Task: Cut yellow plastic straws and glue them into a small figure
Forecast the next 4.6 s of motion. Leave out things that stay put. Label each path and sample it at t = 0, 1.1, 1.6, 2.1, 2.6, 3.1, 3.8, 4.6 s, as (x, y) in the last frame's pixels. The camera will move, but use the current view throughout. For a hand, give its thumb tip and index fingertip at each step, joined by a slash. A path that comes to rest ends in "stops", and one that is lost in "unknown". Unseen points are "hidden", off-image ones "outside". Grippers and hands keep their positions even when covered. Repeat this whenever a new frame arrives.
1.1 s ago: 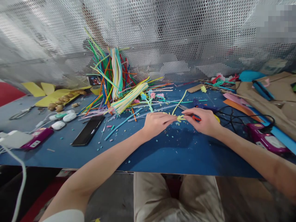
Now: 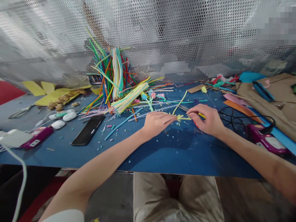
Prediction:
small yellow pipe-cleaner figure: (181, 118) (175, 111) (176, 112) (177, 113) (178, 116) (178, 115) (177, 116) (178, 118)
scissors with red and yellow handles: (195, 113) (196, 115) (197, 113) (207, 101) (195, 110) (193, 111) (195, 109) (197, 118)
left hand: (175, 121)/(176, 119) (170, 114)/(170, 114) (171, 115)/(170, 114) (171, 117)/(172, 115) (172, 118)/(174, 117) stops
right hand: (191, 114)/(188, 115) (203, 123)/(201, 115) (198, 116)/(206, 114) (201, 106)/(204, 108) (192, 118)/(199, 111) (191, 119)/(198, 113) (193, 117)/(199, 112) (195, 129)/(200, 122)

